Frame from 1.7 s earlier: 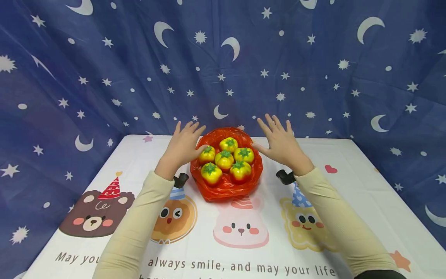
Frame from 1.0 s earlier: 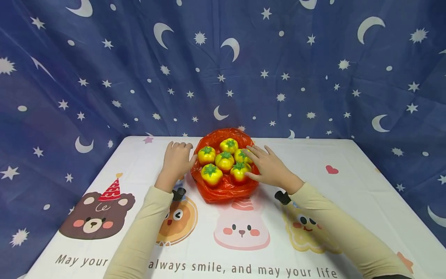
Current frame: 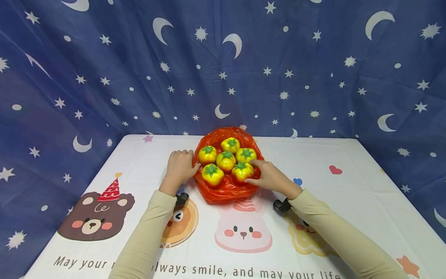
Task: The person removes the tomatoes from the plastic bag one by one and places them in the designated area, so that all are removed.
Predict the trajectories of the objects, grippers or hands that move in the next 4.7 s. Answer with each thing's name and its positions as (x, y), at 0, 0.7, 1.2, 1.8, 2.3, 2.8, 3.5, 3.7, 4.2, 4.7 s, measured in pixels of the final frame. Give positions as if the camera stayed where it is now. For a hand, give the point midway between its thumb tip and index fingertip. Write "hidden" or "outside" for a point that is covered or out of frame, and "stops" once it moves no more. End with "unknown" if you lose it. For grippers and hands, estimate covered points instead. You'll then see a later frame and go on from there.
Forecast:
yellow-red tomato: (242, 172) (242, 173) (240, 174) (237, 176) (236, 177) (235, 177) (241, 169) (246, 161) (260, 140) (269, 131)
right hand: (245, 173) (245, 171) (247, 170) (243, 171) (239, 172) (237, 172) (245, 163) (249, 157) (263, 137) (274, 129)

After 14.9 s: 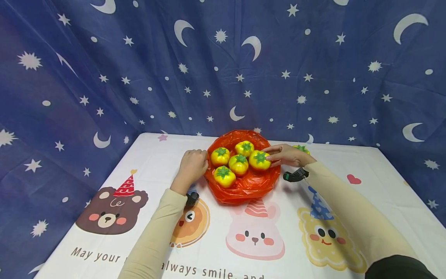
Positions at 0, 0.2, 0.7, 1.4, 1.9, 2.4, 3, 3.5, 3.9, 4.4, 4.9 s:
yellow-red tomato: (260, 160) (260, 160) (259, 159) (262, 155) (267, 150) (282, 147) (295, 145) (301, 145) (304, 144) (317, 141) (327, 146)
left hand: (204, 159) (204, 159) (204, 159) (204, 159) (204, 159) (205, 158) (205, 160) (208, 152) stops
right hand: (264, 156) (264, 155) (263, 154) (267, 151) (272, 145) (287, 144) (300, 142) (309, 141) (312, 140) (327, 139) (337, 144)

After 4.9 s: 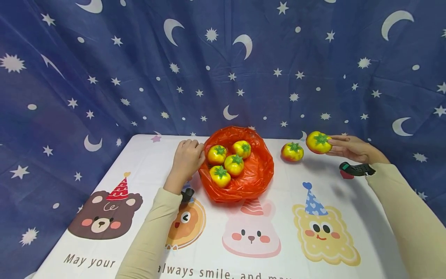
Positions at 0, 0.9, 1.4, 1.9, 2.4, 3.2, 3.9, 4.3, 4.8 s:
yellow-red tomato: (319, 143) (318, 150) stops
right hand: (329, 141) (326, 149) (324, 152) (323, 153) (323, 152) (328, 151) (342, 151) (341, 143) (310, 129)

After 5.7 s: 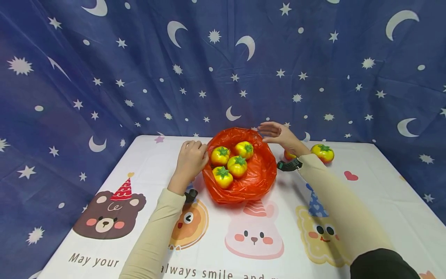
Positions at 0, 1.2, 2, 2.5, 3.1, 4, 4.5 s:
right hand: (261, 133) (247, 145) (247, 148) (248, 148) (247, 148) (250, 148) (251, 150)

